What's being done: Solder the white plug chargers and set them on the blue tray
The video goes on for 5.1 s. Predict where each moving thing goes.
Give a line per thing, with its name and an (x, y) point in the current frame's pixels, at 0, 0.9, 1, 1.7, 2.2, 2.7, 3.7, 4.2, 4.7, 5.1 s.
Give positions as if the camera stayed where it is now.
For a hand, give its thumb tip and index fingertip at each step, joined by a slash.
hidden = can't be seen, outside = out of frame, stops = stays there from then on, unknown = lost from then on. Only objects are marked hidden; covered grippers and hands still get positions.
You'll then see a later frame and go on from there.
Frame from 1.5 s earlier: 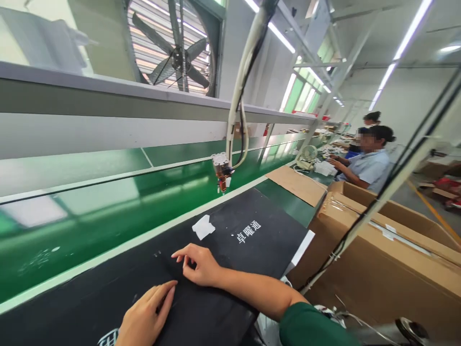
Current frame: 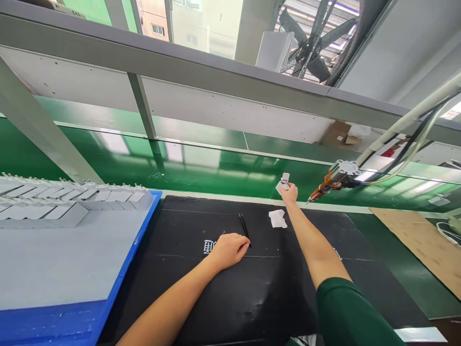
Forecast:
orange and silver hanging dispenser tool: (337, 176) (337, 176) (337, 176) (337, 176) (324, 174) (324, 202) (321, 208) (323, 218) (325, 230) (329, 196)
white plug charger: hidden (253, 232) (253, 232) (242, 228) (239, 229) (239, 226) (241, 228) (246, 236) (245, 233) (241, 229)
left hand: (246, 245)/(249, 247) (249, 242)/(254, 223) (247, 239)/(252, 220) (251, 236)/(245, 217) (246, 230)/(243, 222) (246, 232)/(243, 221) (250, 234)/(246, 224) (258, 244)/(252, 230) (256, 242)/(250, 224) (245, 230)/(242, 224)

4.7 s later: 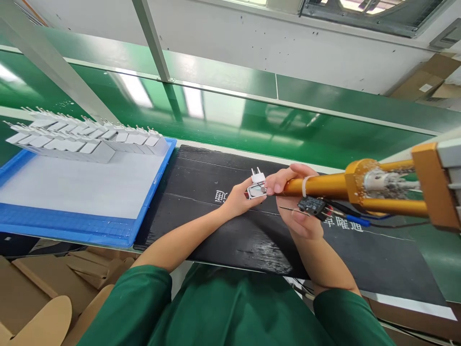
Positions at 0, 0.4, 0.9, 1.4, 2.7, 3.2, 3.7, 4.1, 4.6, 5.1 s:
orange and silver hanging dispenser tool: hidden (411, 144) (406, 130) (419, 124) stops
white plug charger: (256, 188) (253, 185) (256, 192) (251, 183) (258, 199) (260, 203) (260, 203) (257, 190) (253, 188) (260, 197)
black tweezers: (261, 198) (261, 198) (261, 198) (261, 198) (295, 195) (290, 199) (292, 199) (288, 205) (289, 180) (289, 180)
left hand: (266, 198)/(263, 181) (257, 186)/(255, 180) (262, 193)/(260, 188) (257, 186)/(254, 179) (264, 201)/(263, 194) (267, 206)/(263, 204) (267, 205)/(262, 203) (253, 192)/(263, 182) (260, 196)/(256, 182) (257, 197)/(262, 177)
right hand: (282, 209)/(292, 163) (303, 175)/(323, 146) (332, 178)/(361, 160) (274, 191)/(298, 169) (281, 200)/(280, 192) (275, 203)/(269, 197) (276, 202)/(274, 196) (273, 200)/(271, 191) (276, 196)/(262, 189) (270, 198)/(272, 191)

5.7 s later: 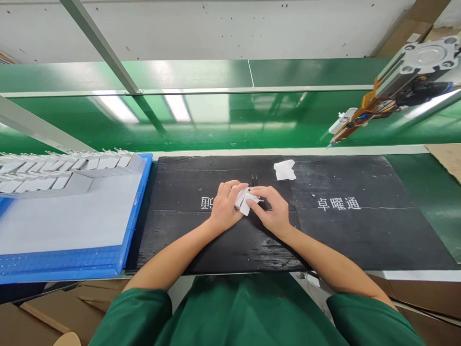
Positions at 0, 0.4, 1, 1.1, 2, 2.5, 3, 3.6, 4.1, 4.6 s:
white plug charger: (246, 201) (247, 201) (243, 195) (238, 188) (192, 164) (185, 159) (188, 164) stops
white plug charger: (341, 123) (341, 123) (341, 123) (341, 123) (293, 124) (270, 143) (264, 171) (254, 191) (232, 189) (227, 194)
left hand: (246, 200)/(247, 187) (251, 202)/(249, 188) (244, 193)/(238, 188) (237, 184)/(231, 184) (191, 161)/(186, 163) (178, 152)/(183, 153) (192, 165)/(186, 165) (248, 198)/(246, 179) (244, 193)/(242, 176) (242, 192)/(242, 181)
right hand: (250, 200)/(251, 195) (248, 200)/(250, 186) (255, 188)/(249, 186) (257, 186)/(250, 183) (286, 125)/(301, 115) (270, 148)/(277, 143) (261, 180)/(265, 168) (251, 196)/(254, 176) (298, 174)/(307, 158) unknown

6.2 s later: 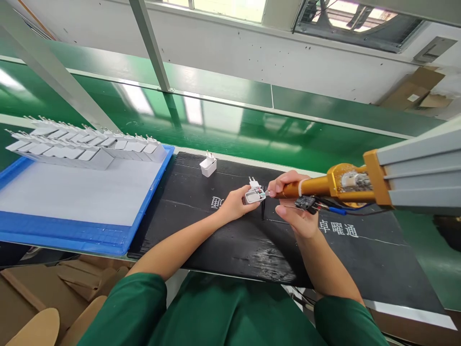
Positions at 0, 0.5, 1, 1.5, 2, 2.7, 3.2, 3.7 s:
orange and silver hanging dispenser tool: (396, 177) (398, 181) (399, 185) (384, 141) (406, 127) stops
white plug charger: (254, 194) (258, 201) (250, 188) (252, 195) (251, 195) (254, 202) (258, 209) (258, 209)
black tweezers: (263, 209) (263, 209) (263, 209) (263, 209) (263, 209) (302, 202) (282, 211) (282, 210)
left hand: (260, 204)/(258, 195) (268, 213)/(262, 200) (256, 196)/(253, 187) (257, 196)/(257, 189) (257, 197)/(255, 190) (259, 205)/(258, 199) (264, 214)/(260, 209) (264, 214)/(259, 209)

